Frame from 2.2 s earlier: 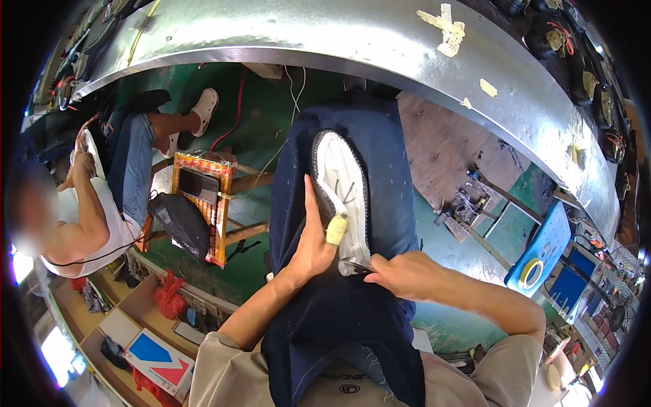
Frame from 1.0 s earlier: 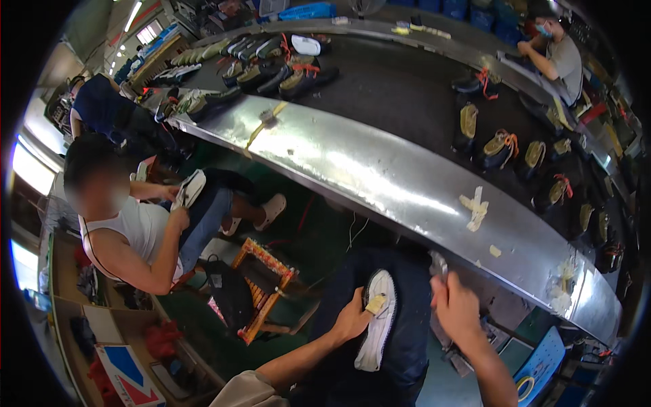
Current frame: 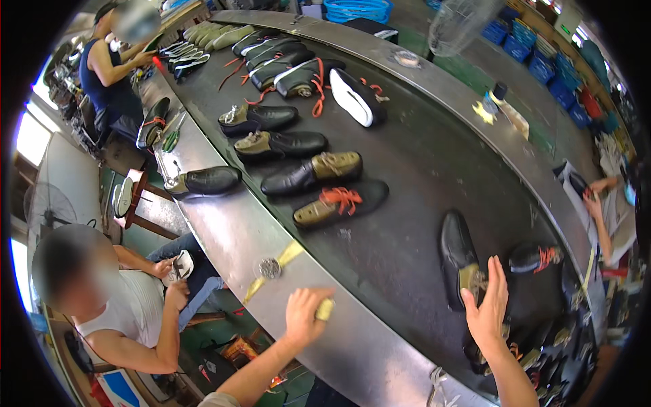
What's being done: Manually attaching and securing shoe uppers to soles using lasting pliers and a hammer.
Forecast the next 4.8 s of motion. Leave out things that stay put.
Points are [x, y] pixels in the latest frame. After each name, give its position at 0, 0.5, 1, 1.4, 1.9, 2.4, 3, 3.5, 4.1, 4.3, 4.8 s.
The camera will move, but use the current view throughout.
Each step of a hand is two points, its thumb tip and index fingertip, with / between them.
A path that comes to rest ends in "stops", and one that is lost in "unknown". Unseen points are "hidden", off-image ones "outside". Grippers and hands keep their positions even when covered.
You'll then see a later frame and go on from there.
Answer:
metal lasting pliers: [439, 389] [439, 389] [439, 389] [439, 389] [439, 389] [439, 389] [439, 389] [439, 389] [439, 389] [446, 392] outside
black shoe with orange laces: [357, 98] [355, 94] [371, 100] [453, 237] [443, 392] outside outside outside outside outside outside
black shoe with orange laces: [307, 78] [307, 78] [314, 84] [337, 90] [336, 104] [383, 258] [388, 382] [384, 376] stops
left hand: [324, 303]/[330, 289] [288, 115]/[275, 95] [307, 102]/[285, 86] [360, 108]/[345, 94] [349, 106]/[330, 112] [360, 308]/[349, 273] [334, 400]/[326, 371] outside outside [327, 404]/outside outside/[351, 406]
right hand: [466, 288]/[490, 259] [356, 129]/[386, 111] [376, 139]/[395, 117] [462, 306]/[458, 302] outside outside outside outside outside [444, 395]/[463, 384] outside

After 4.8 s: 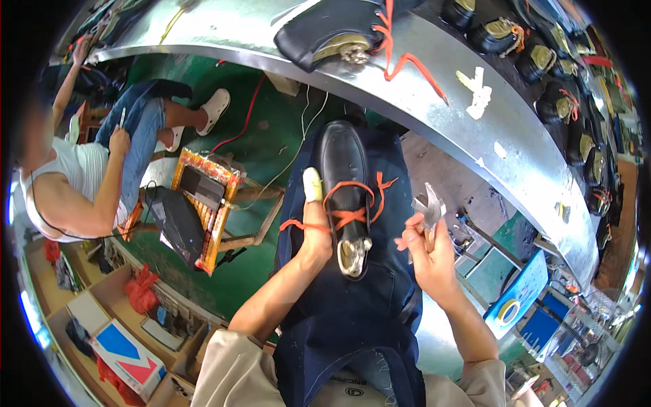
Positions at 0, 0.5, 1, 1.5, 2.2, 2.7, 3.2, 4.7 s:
metal lasting pliers: [430, 222] [404, 223] [389, 208] [406, 177] [384, 211] [399, 209] [373, 228] [381, 229]
black shoe with orange laces: [347, 198] [358, 216] [356, 220] [357, 221] [360, 223] [358, 229] [354, 215] [337, 215]
left hand: [306, 172]/[348, 175] [361, 186]/[356, 148] [355, 190]/[356, 152] [355, 193]/[357, 156] [358, 193]/[361, 161] [363, 185]/[368, 161] [340, 200]/[342, 154] [313, 202]/[317, 183]
right hand: [410, 227]/[413, 218] [406, 226]/[394, 226] [371, 225]/[394, 206] [382, 193]/[389, 185] [376, 224]/[381, 221] [386, 230]/[396, 224] [380, 247]/[382, 241] [384, 247]/[400, 241]

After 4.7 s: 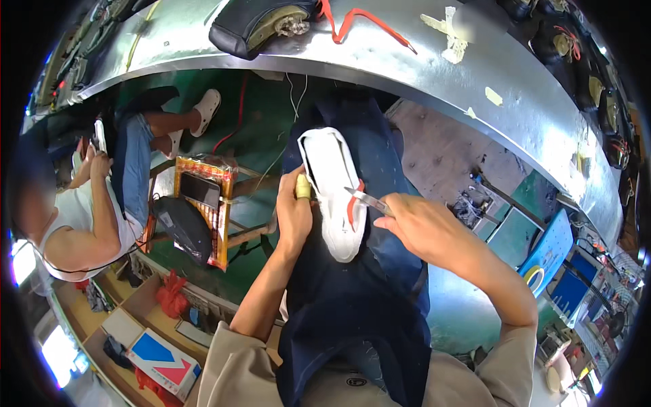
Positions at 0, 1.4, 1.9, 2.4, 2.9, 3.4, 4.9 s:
metal lasting pliers: [372, 202] [374, 188] [410, 169] [398, 185] [379, 209] [365, 214] [343, 249]
black shoe with orange laces: [334, 193] [338, 192] [307, 245] [343, 199] [349, 198] [357, 193] [342, 197]
left hand: [307, 183]/[308, 164] [343, 198]/[305, 150] [268, 267]/[258, 225] [318, 147]/[337, 145] [313, 177]/[329, 159] [322, 184]/[335, 164] [327, 208]/[315, 177]
right hand: [379, 221]/[396, 212] [372, 199]/[381, 185] [394, 182]/[398, 176] [387, 202]/[385, 193] [380, 224]/[381, 230] [372, 229]/[378, 221] [350, 264]/[365, 251]

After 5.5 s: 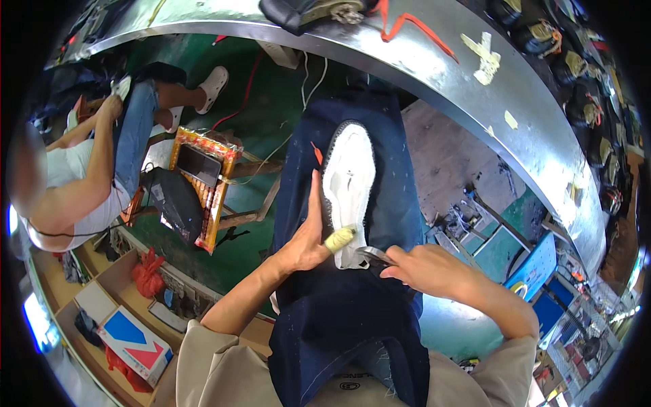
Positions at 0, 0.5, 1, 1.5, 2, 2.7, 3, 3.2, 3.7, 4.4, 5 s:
metal lasting pliers: [378, 257] [359, 201] [368, 215] [363, 180] [504, 121] [512, 137] stops
black shoe with orange laces: [348, 194] [351, 196] [353, 197] [361, 197] [346, 192] [345, 195] [338, 202] [331, 195] [332, 187] [342, 202] [332, 193]
left hand: [353, 237]/[313, 173] [323, 183]/[331, 157] [345, 187]/[339, 160] [372, 209]/[352, 159] [323, 145]/[331, 130] [334, 145]/[320, 126] [346, 184]/[355, 177] [360, 199]/[366, 200] [311, 185]/[307, 177] [323, 191]/[335, 187] [323, 188]/[327, 180]
right hand: [378, 277]/[395, 264] [364, 217]/[372, 217] [362, 226]/[365, 228] [366, 196]/[385, 191] [492, 142]/[501, 127] [321, 327]/[336, 322] [301, 313]/[321, 314] [340, 284]/[350, 282] [413, 151]/[405, 163] [355, 161]/[362, 150] [337, 171]/[343, 166]

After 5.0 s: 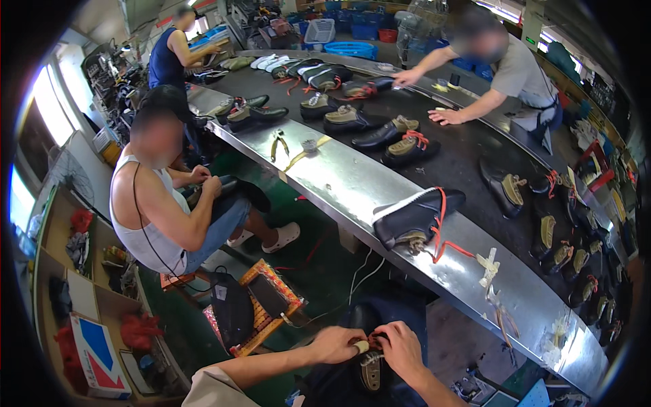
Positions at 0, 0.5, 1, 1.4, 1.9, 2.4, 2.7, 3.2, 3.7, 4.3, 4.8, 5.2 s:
metal lasting pliers: [501, 316] [501, 316] [501, 316] [501, 316] [501, 316] [495, 308] [444, 336] [418, 325] [404, 317] [408, 339] [388, 335] [389, 335]
black shoe with orange laces: [368, 351] [372, 349] [382, 350] [484, 221] [503, 223] stops
black shoe with orange laces: [417, 219] [417, 219] [417, 219] [417, 219] [406, 213] [365, 333] [389, 335] [373, 339] [375, 340] [380, 344] [371, 344] [373, 343]
left hand: [361, 347]/[365, 342] [360, 340]/[361, 334] [337, 326]/[342, 318] [344, 270]/[348, 257] [413, 186]/[398, 189] [352, 298]/[370, 308] [376, 295]/[381, 286] [356, 341]/[362, 315] [382, 324]/[380, 292] [381, 329]/[384, 301] [369, 321]/[379, 300] [371, 317]/[384, 296]
right hand: [375, 337]/[381, 335] [390, 353]/[398, 352] [377, 381]/[391, 362] [488, 241]/[493, 233] [495, 279]/[508, 259] [497, 312]/[499, 301] [432, 345]/[434, 331] [402, 334]/[410, 325] [400, 329]/[403, 321] [403, 342]/[388, 345] [380, 348]/[384, 349] [379, 346]/[386, 350]

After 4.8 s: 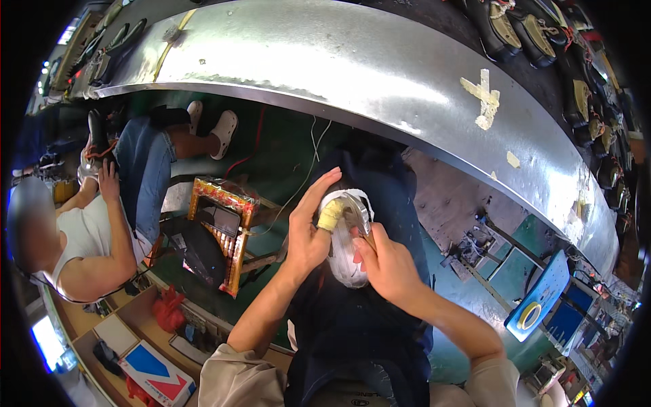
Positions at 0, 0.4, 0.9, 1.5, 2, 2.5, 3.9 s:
metal lasting pliers: [363, 224] [365, 223] [366, 219] [377, 205] [374, 265] [378, 252] [374, 288]
black shoe with orange laces: [348, 237] [350, 237] [352, 231] [358, 229] [377, 225] [378, 219] [362, 229]
left hand: [333, 210]/[336, 176] [333, 204]/[340, 169] [344, 188]/[350, 164] [339, 218]/[330, 186] [350, 226]/[349, 192] [348, 249]/[348, 219] [353, 260]/[360, 251]
right hand: [361, 241]/[368, 238] [360, 238]/[371, 237] [370, 241]/[382, 235] [381, 219]/[392, 216] [394, 273]/[402, 270] [398, 258]/[406, 254] [383, 296]/[399, 288]

